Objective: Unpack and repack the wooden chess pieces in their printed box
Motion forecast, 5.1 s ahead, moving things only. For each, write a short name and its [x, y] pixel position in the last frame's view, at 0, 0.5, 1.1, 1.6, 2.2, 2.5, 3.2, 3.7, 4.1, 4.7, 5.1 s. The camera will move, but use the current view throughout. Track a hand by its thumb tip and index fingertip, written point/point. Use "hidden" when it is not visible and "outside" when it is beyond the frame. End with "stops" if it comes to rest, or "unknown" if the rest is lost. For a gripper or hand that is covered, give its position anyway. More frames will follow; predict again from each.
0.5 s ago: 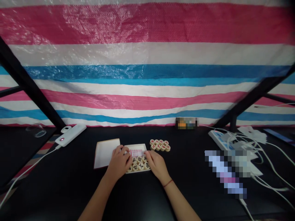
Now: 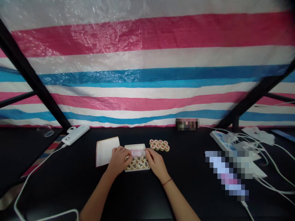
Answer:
round wooden chess piece, black character: [127, 158] [127, 153] [154, 151] [152, 154] [152, 153] hidden hidden hidden hidden hidden hidden
round wooden chess piece, black character: hidden hidden [130, 149] [134, 149] [155, 150] [153, 152] stops
left hand: [130, 155]/[130, 157] [130, 153]/[130, 153] [134, 147]/[135, 146] [136, 150]/[137, 144] [139, 153]/[142, 149] [132, 148]/[134, 148] [133, 152]/[134, 157] [131, 155]/[134, 157] [131, 154]/[131, 159] [133, 158]/[133, 155] [132, 154]/[132, 150]
right hand: [147, 152]/[143, 152] [148, 152]/[144, 153] [153, 153]/[152, 149] [153, 155]/[152, 153] [155, 153]/[156, 149] [153, 154]/[153, 153] [147, 156]/[145, 153] [144, 157]/[142, 157] stops

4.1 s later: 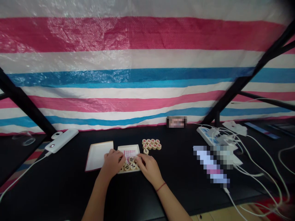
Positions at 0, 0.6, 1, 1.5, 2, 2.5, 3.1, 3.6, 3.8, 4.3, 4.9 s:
round wooden chess piece, black character: hidden [122, 159] [122, 155] [147, 153] [151, 153] [150, 154] hidden hidden hidden hidden hidden
round wooden chess piece, black character: hidden hidden hidden [129, 154] [127, 158] [136, 164] [151, 152] stops
left hand: [124, 156]/[124, 162] [126, 160]/[126, 157] [125, 156]/[125, 152] [132, 155]/[132, 152] [132, 154]/[133, 161] [141, 164]/[137, 168] [133, 156]/[135, 159] [132, 155]/[134, 158] [132, 155]/[134, 158] [131, 154]/[133, 156] [131, 158]/[133, 160]
right hand: [137, 158]/[136, 158] [138, 157]/[136, 158] [138, 157]/[136, 157] [147, 155]/[146, 147] [152, 155]/[150, 153] [139, 167]/[134, 160] [151, 154]/[151, 149] [151, 153]/[152, 153] [151, 153]/[152, 152] [142, 159]/[140, 154] [136, 169]/[137, 154]

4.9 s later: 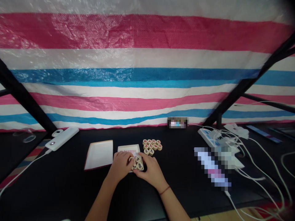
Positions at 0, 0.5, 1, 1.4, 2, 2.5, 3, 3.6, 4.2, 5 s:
round wooden chess piece, black character: [132, 160] [138, 159] [156, 154] [156, 154] hidden hidden hidden hidden hidden hidden
round wooden chess piece, black character: hidden hidden [134, 156] [142, 160] [157, 152] stops
round wooden chess piece, black character: [138, 159] hidden hidden hidden hidden hidden hidden [138, 155] [166, 152] [161, 153]
round wooden chess piece, black character: hidden hidden hidden hidden hidden hidden hidden hidden [135, 152] [141, 159]
left hand: [132, 158]/[133, 160] [139, 160]/[139, 160] [136, 159]/[137, 154] [140, 164]/[145, 154] [135, 158]/[138, 151] [136, 157]/[138, 152] [138, 157]/[140, 155] [139, 156]/[142, 152] [135, 156]/[136, 147] [140, 162]/[142, 157]
right hand: [136, 169]/[138, 154] [141, 162]/[140, 159] [157, 155]/[157, 153] [141, 162]/[141, 160] [157, 155]/[158, 152] [158, 154]/[159, 152] [138, 172]/[138, 152] [140, 166]/[140, 152] [163, 154]/[163, 149] [147, 162]/[149, 157]

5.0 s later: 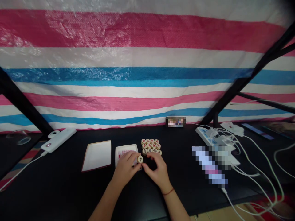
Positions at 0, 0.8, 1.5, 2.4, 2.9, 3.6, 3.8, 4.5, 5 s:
round wooden chess piece, black character: [140, 159] [160, 151] stops
round wooden chess piece, black character: hidden hidden hidden hidden hidden [129, 164] [140, 162] [146, 158] [145, 159]
round wooden chess piece, black character: hidden hidden hidden hidden hidden hidden hidden [131, 155] [149, 157]
left hand: [139, 162]/[141, 157] [136, 157]/[137, 153] [134, 156]/[137, 153] [123, 161]/[125, 161] [123, 161]/[122, 164] [133, 161]/[133, 164] [141, 157]/[140, 162] [133, 157]/[133, 148] [136, 161]/[140, 154]
right hand: [146, 161]/[147, 157] [159, 153]/[162, 149] [160, 155]/[160, 151] [136, 172]/[133, 159] [137, 170]/[134, 159] [134, 170]/[135, 165] [140, 165]/[137, 163] [148, 158]/[147, 157] [149, 159]/[148, 155]

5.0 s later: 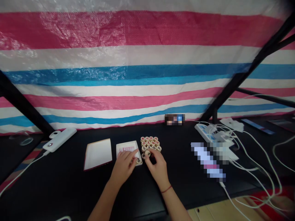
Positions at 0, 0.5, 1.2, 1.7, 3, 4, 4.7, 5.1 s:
round wooden chess piece, black character: [127, 163] [127, 163] [127, 163] [127, 163] [132, 159] [151, 156] [150, 156] hidden
round wooden chess piece, black character: hidden hidden hidden hidden hidden [125, 149] [144, 161] [151, 155]
left hand: [135, 158]/[139, 151] [130, 155]/[133, 152] [129, 154]/[132, 153] [126, 154]/[128, 153] [135, 160]/[135, 155] [128, 151]/[127, 144] [142, 165]/[147, 155] [130, 153]/[133, 149]
right hand: [148, 155]/[147, 152] [146, 158]/[144, 156] [146, 158]/[146, 156] [143, 160]/[144, 156] [137, 166]/[138, 160] [151, 159]/[152, 154] [145, 164]/[144, 161] [152, 157]/[153, 154]

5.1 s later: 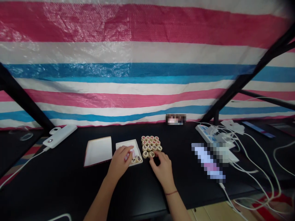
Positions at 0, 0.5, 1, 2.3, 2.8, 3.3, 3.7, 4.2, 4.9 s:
round wooden chess piece, black character: [133, 160] [133, 160] [133, 160] [134, 159] [138, 159] [151, 156] [158, 156] [155, 154] [155, 154]
round wooden chess piece, black character: hidden hidden hidden hidden hidden hidden [127, 148] [139, 157] [160, 153]
left hand: [130, 152]/[134, 148] [131, 153]/[134, 151] [132, 153]/[135, 152] [136, 159]/[136, 158] [141, 161]/[143, 157] [134, 152]/[137, 150] [129, 150]/[130, 143] [138, 159]/[144, 150] [141, 164]/[138, 147]
right hand: [152, 156]/[153, 153] [151, 157]/[152, 154] [150, 155]/[152, 153] [139, 164]/[139, 156] [141, 164]/[140, 157] [152, 158]/[149, 151] [158, 159]/[157, 152] [148, 161]/[149, 157] [159, 155]/[160, 151]

